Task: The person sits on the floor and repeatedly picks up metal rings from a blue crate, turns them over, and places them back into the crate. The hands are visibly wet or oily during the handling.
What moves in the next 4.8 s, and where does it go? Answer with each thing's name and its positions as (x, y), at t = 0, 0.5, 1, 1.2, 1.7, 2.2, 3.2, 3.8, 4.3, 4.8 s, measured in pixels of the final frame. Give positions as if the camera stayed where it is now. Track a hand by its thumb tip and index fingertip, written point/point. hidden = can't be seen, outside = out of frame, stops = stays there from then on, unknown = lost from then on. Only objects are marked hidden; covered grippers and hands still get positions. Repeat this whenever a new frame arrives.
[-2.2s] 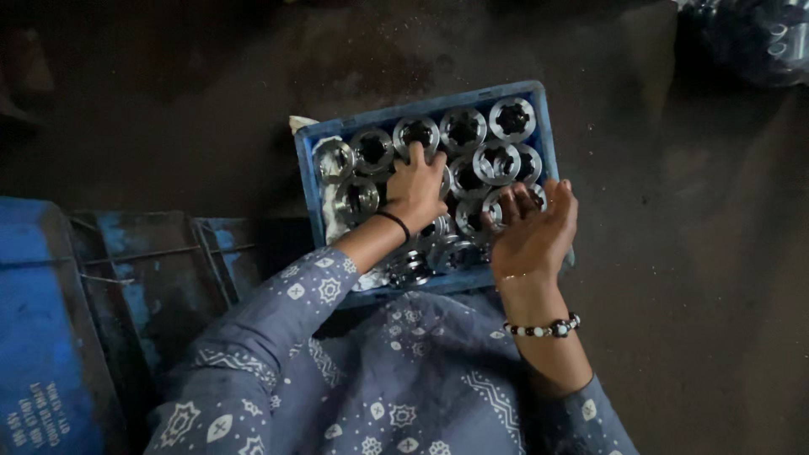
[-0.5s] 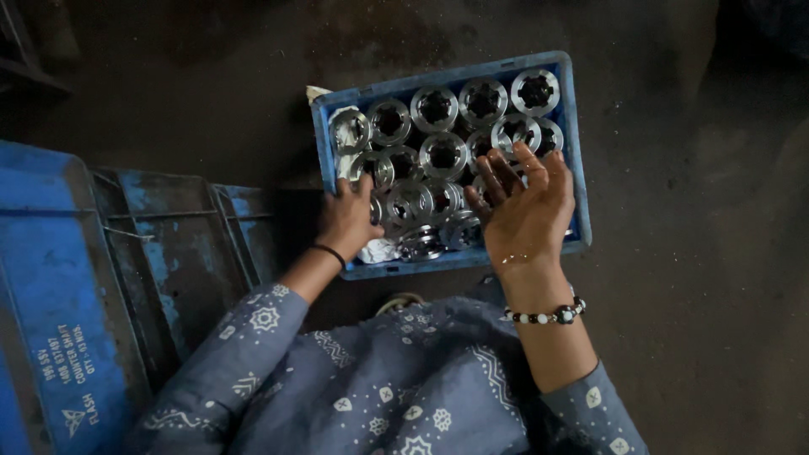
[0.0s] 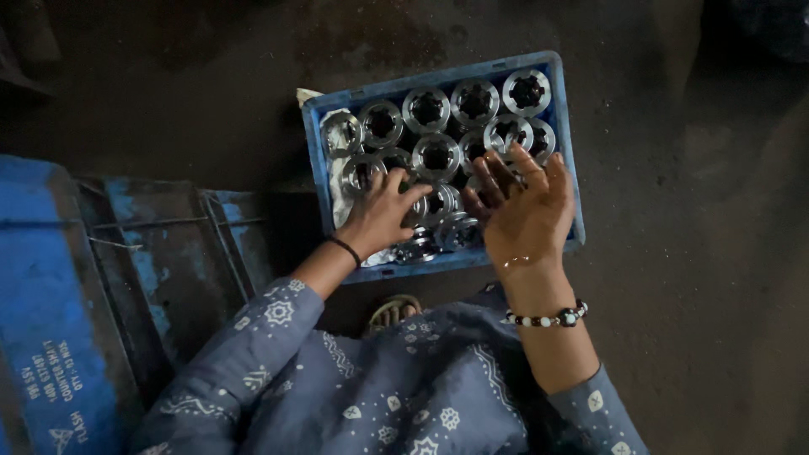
notched metal ring: (402, 206) (407, 201) (470, 190) (471, 141) (437, 168) (441, 147) hidden hidden hidden hidden
notched metal ring: hidden hidden (492, 193) (492, 191) (500, 194) (489, 194) hidden (482, 218) hidden hidden
left hand: (407, 234)/(429, 187) (397, 232)/(430, 197) (470, 227)/(523, 149) (466, 206)/(501, 93) (373, 158)/(469, 112) (396, 154)/(462, 100) (540, 177)/(530, 100) (522, 187)/(518, 115) (518, 232)/(544, 169) (483, 196)/(491, 138)
right hand: (556, 157)/(512, 150) (552, 157)/(508, 152) (525, 149)/(485, 137) (537, 155)/(481, 129) (547, 160)/(486, 121) (544, 154)/(491, 134) (523, 163)/(461, 140) (526, 164)/(453, 137) (545, 171)/(454, 122) (532, 174)/(439, 139)

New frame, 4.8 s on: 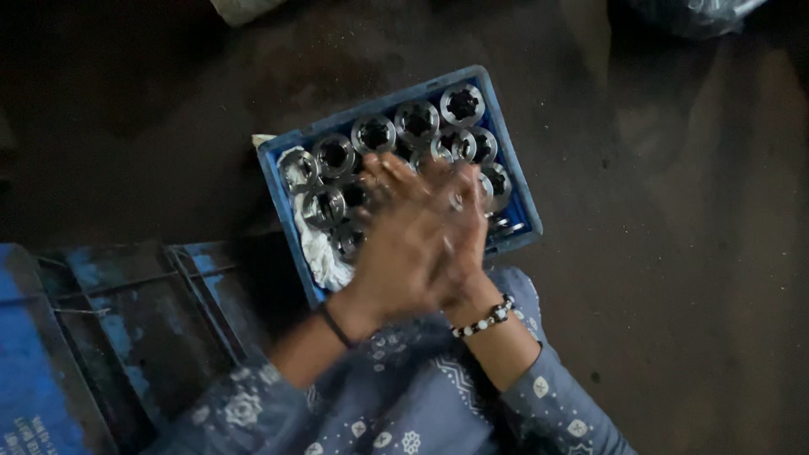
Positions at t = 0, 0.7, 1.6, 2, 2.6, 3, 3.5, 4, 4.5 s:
notched metal ring: hidden (363, 183) (375, 185) (371, 187) (342, 219) (354, 244) (344, 251) stops
notched metal ring: hidden hidden hidden hidden (445, 210) (436, 207) (452, 197) (414, 202) hidden
left hand: (440, 203)/(437, 149) (304, 116)/(402, 107) (318, 121)/(408, 115) (339, 143)/(410, 110) (355, 201)/(362, 198) (359, 252)/(345, 223) (419, 200)/(412, 191) (393, 204)/(398, 194) (361, 216)/(358, 200)
right hand: (478, 175)/(389, 158) (380, 212)/(388, 192) (381, 208)/(382, 200) (409, 182)/(386, 185) (480, 162)/(447, 159) (480, 154)/(424, 151) (496, 164)/(454, 152) (484, 164)/(478, 164) (480, 164)/(469, 160)

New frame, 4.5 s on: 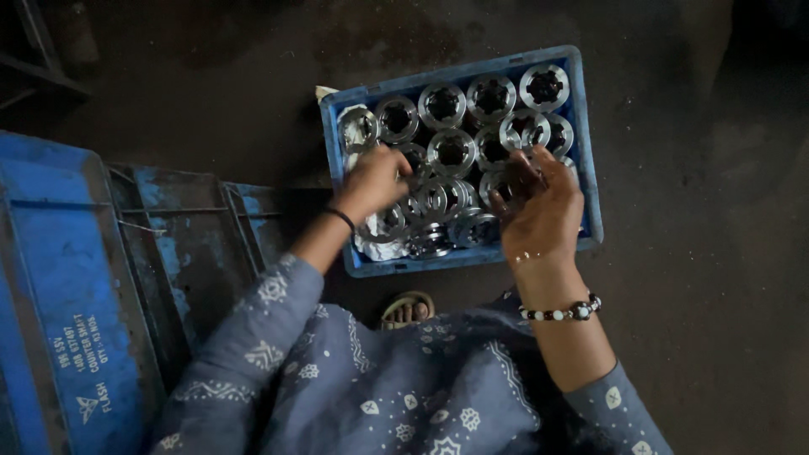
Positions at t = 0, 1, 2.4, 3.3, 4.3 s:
notched metal ring: hidden (368, 123) (490, 162) (407, 144) (394, 137)
notched metal ring: hidden hidden (492, 169) (509, 194) (500, 201)
left hand: (406, 189)/(406, 172) (423, 128)/(409, 125) (478, 123)/(495, 117) (414, 66)/(450, 116) (372, 75)/(442, 45)
right hand: (547, 157)/(535, 150) (552, 157)/(527, 150) (546, 141)/(503, 122) (552, 150)/(502, 144) (513, 161)/(486, 138)

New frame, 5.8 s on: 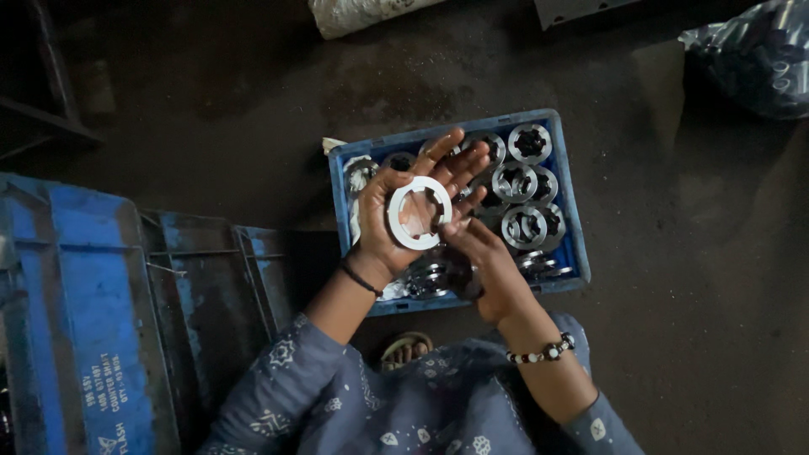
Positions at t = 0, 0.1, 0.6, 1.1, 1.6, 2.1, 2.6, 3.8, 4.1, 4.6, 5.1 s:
notched metal ring: (420, 214) (423, 214) (454, 209) (456, 197) (478, 212) (473, 219) (472, 231) (471, 229) (448, 206) (428, 201) (440, 209)
notched metal ring: (463, 274) (464, 271) (477, 271) (477, 270) (494, 258) (485, 260) hidden (482, 261) (495, 256) (503, 275) (491, 274)
left hand: (404, 176)/(462, 134) (407, 181)/(457, 134) (446, 184)/(457, 157) (435, 195)/(441, 153) (480, 187)/(475, 186) (469, 197)/(468, 192) (474, 212)/(472, 201) (468, 211)/(467, 205) (433, 177)/(441, 181) (426, 163)/(439, 164) (485, 221)/(476, 183)
right hand: (453, 229)/(446, 223) (460, 220)/(442, 223) (483, 219)/(464, 216) (480, 231)/(476, 224) (514, 207)/(497, 206) (508, 217)/(492, 218) (503, 216)/(483, 213) (502, 225)/(484, 218) (528, 218)/(480, 190) (603, 219)/(474, 186) (591, 218)/(470, 204)

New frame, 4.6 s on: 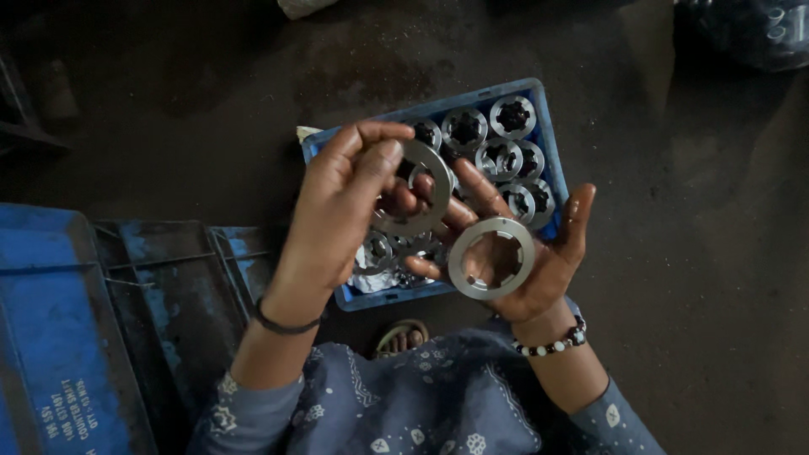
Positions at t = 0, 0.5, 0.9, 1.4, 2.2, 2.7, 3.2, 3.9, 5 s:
notched metal ring: (407, 187) (422, 194) (417, 210) (411, 228) (416, 200) (412, 184) hidden hidden (384, 170)
notched metal ring: (492, 258) (481, 257) (472, 251) (480, 253) (495, 238) (504, 228) hidden hidden (488, 228)
left hand: (400, 147)/(416, 146) (470, 203)/(458, 164) (469, 221)/(463, 205) (321, 103)/(306, 98) (394, 171)/(427, 168) (392, 160)/(417, 163) (557, 283)/(553, 188) (547, 246)/(557, 197) (327, 111)/(420, 94)
right hand: (593, 192)/(456, 167) (580, 192)/(456, 185) (581, 180)/(442, 202) (573, 194)/(443, 172) (577, 183)/(473, 155) (568, 178)/(493, 149) (566, 188)/(517, 158) (548, 182)/(471, 162) (571, 173)/(474, 148)

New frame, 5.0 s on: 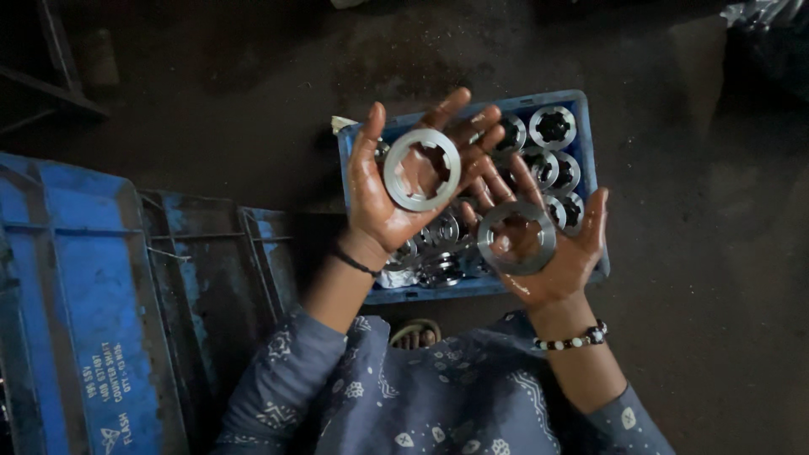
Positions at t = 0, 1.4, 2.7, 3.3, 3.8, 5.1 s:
notched metal ring: (422, 169) (406, 146) (406, 146) (408, 151) (408, 151) hidden
left hand: (371, 105)/(464, 97) (416, 173)/(408, 120) (427, 160)/(408, 116) (425, 180)/(406, 123) (394, 169)/(367, 143) (465, 138)/(453, 118)
right hand: (609, 191)/(509, 156) (531, 194)/(513, 185) (569, 192)/(526, 181) (546, 184)/(513, 185) (564, 196)/(525, 185) (545, 176)/(511, 174)

